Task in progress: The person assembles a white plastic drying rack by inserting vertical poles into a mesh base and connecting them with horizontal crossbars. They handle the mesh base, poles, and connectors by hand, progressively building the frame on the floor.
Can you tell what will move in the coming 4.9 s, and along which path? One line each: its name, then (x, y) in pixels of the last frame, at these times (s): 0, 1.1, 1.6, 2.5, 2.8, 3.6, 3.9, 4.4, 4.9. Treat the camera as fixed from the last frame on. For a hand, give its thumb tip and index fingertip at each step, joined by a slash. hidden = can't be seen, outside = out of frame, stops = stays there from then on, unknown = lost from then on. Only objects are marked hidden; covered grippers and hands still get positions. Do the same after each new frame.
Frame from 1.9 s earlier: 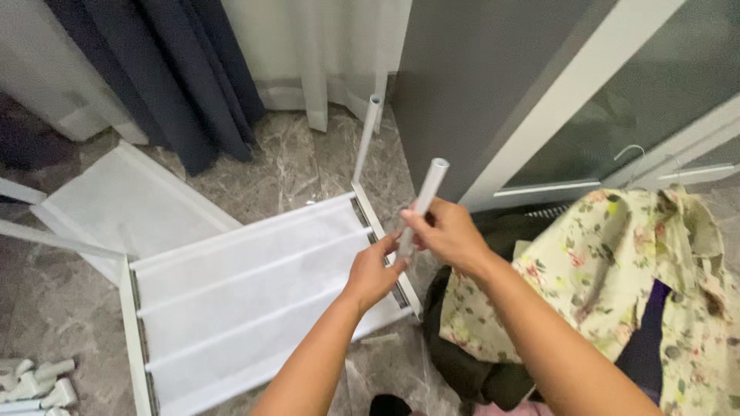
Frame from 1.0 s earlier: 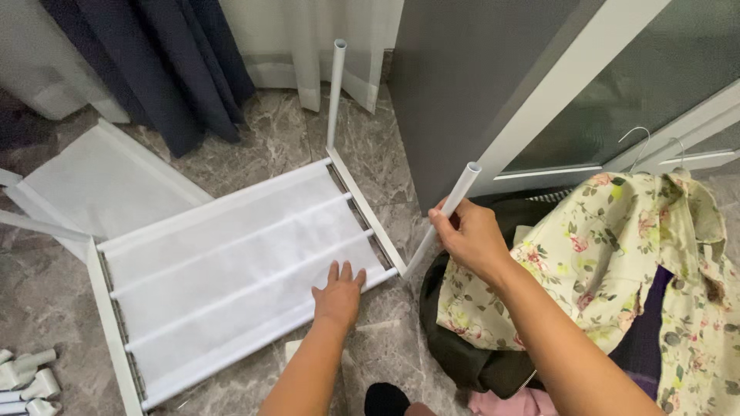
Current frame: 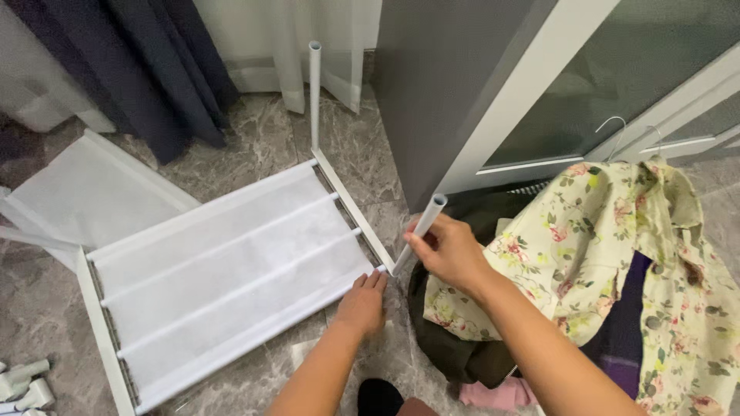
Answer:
white tubular pole: (419, 231) (411, 230) (427, 213) (413, 198) (431, 211) (412, 239) (417, 238) (424, 225) (415, 211)
left hand: (378, 313)/(383, 273) (376, 303)/(377, 269) (370, 307)/(374, 268) (406, 208)/(383, 196) (365, 297)/(365, 279) (364, 312)/(359, 281) (364, 313)/(359, 281) (364, 309)/(360, 281) (372, 302)/(366, 272)
right hand: (407, 236)/(410, 231) (399, 237)/(411, 229) (418, 216)/(416, 196) (398, 228)/(401, 215) (413, 226)/(416, 226) (397, 257)/(401, 249) (402, 257)/(406, 251) (405, 241)/(411, 240) (400, 225)/(407, 206)

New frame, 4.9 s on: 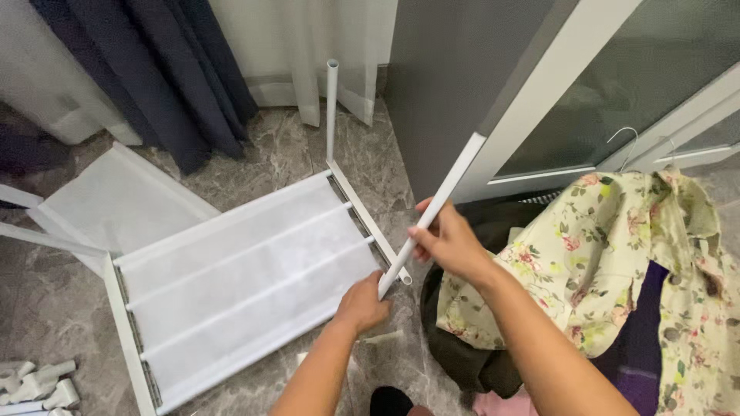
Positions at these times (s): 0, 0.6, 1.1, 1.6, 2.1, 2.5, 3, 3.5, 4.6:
white tubular pole: (431, 214) (393, 256) (454, 221) (449, 232) (428, 234) (431, 221) hidden hidden (422, 237)
left hand: (386, 303)/(380, 274) (387, 235)/(398, 261) (388, 306)/(385, 282) (384, 313)/(380, 288) (409, 270)/(400, 238) (445, 228)/(437, 225) (428, 234)/(429, 228) (429, 229)/(431, 224) (25, 304)/(45, 293)
right hand: (416, 227)/(423, 210) (408, 249)/(408, 241) (432, 228)/(428, 242) (427, 248)/(426, 251) (413, 258)/(414, 257) (461, 198)/(466, 199) (391, 155)/(407, 130) (394, 173)/(404, 189) (128, 261)/(125, 259)

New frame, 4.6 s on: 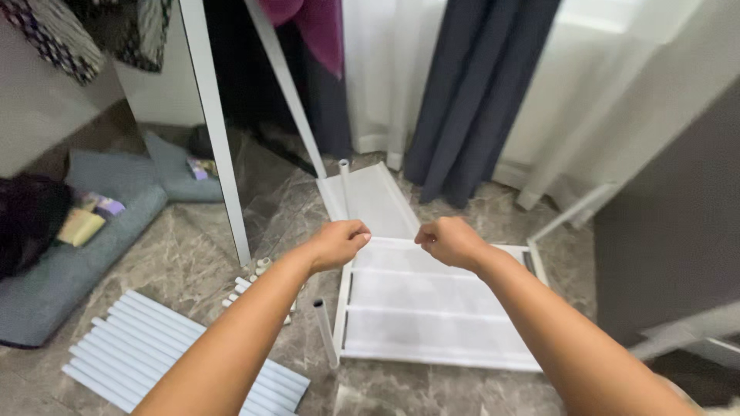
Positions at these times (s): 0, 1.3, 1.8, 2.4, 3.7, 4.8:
white plastic connector crossbar: hidden outside outside (206, 175) (424, 218) (399, 228)
white plastic connector crossbar: hidden outside outside (230, 168) (454, 288) (463, 310)
left hand: (367, 237)/(367, 236) outside outside (249, 256)/(232, 228) (427, 237)/(419, 215) (368, 265)/(361, 253)
right hand: (427, 242)/(419, 240) outside outside (221, 220)/(246, 209) (456, 288)/(458, 275) (424, 225)/(403, 202)

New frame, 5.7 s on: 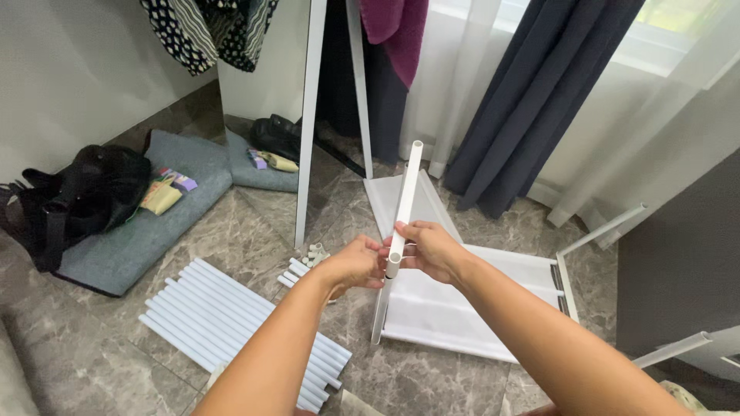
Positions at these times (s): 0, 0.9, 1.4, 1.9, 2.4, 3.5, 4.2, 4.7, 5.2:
white plastic connector crossbar: (406, 208) (401, 202) (398, 201) (395, 211) (384, 214) (387, 217) (392, 220) (404, 202) (402, 205)
left hand: (384, 263)/(380, 249) (373, 282)/(374, 252) (384, 252)/(391, 255) (404, 197)/(394, 208) (397, 186)/(401, 189) (404, 186)/(408, 183) (406, 192)/(409, 194) (402, 218)/(401, 237) (401, 223)/(401, 246)
right hand: (400, 222)/(393, 234) (396, 224)/(388, 236) (393, 222)/(387, 233) (388, 233)/(384, 241) (428, 180)/(425, 176) (413, 160)/(403, 164) (411, 167)/(411, 178) (396, 245)/(392, 261) (393, 253)/(384, 267)

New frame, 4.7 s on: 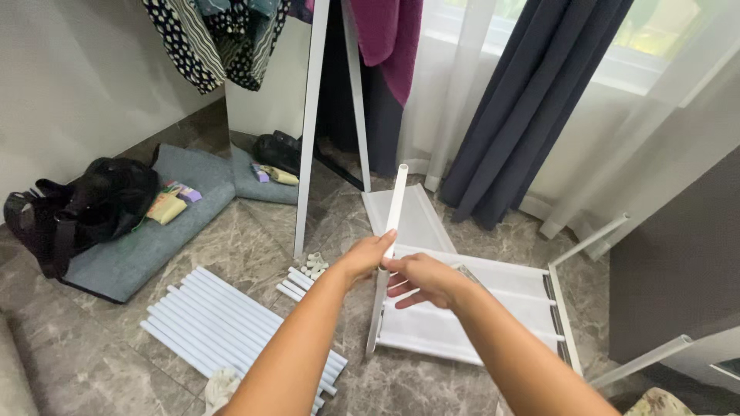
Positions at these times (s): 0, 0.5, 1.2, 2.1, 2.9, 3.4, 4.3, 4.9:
left hand: (393, 233)/(392, 252) (391, 238)/(392, 260) (369, 273)/(391, 292) (382, 281)/(396, 275) (377, 285)/(387, 276) (379, 285)/(393, 290) (363, 262)/(375, 276) (398, 238)/(382, 238)
right hand: (386, 259)/(383, 275) (383, 267)/(376, 281) (382, 266)/(384, 269) (379, 242)/(383, 250) (379, 236)/(380, 249) (360, 216)/(386, 195) (410, 250)/(405, 241) (377, 286)/(375, 304)

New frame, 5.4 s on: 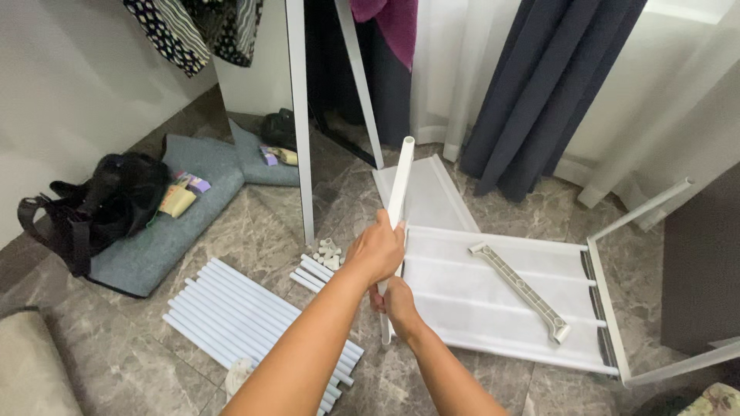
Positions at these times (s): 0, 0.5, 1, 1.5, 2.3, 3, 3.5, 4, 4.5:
white tubular pole: (688, 363) (688, 363) (688, 363) (688, 363) (688, 363) (688, 363) (688, 363) (688, 363) (722, 329)
white plastic connector crossbar: (397, 208) (395, 209) (400, 201) (393, 197) (380, 208) stops
white plastic connector crossbar: (519, 289) (519, 289) (519, 289) (519, 289) (519, 289) (506, 284) (704, 210) outside outside
left hand: (401, 226)/(384, 227) (400, 225)/(382, 225) (395, 224)/(389, 232) (397, 232)/(394, 236) (500, 264)/(490, 243) (530, 297)/(528, 287) (632, 293)/(636, 282) (722, 343)/(714, 316) (727, 334)/(733, 327)
right hand: (383, 278)/(376, 293) (385, 278)/(377, 294) (408, 181)/(411, 161) (369, 176)/(382, 149) (532, 251)/(532, 250) (539, 320)/(538, 308) (710, 282)/(712, 282) outside outside

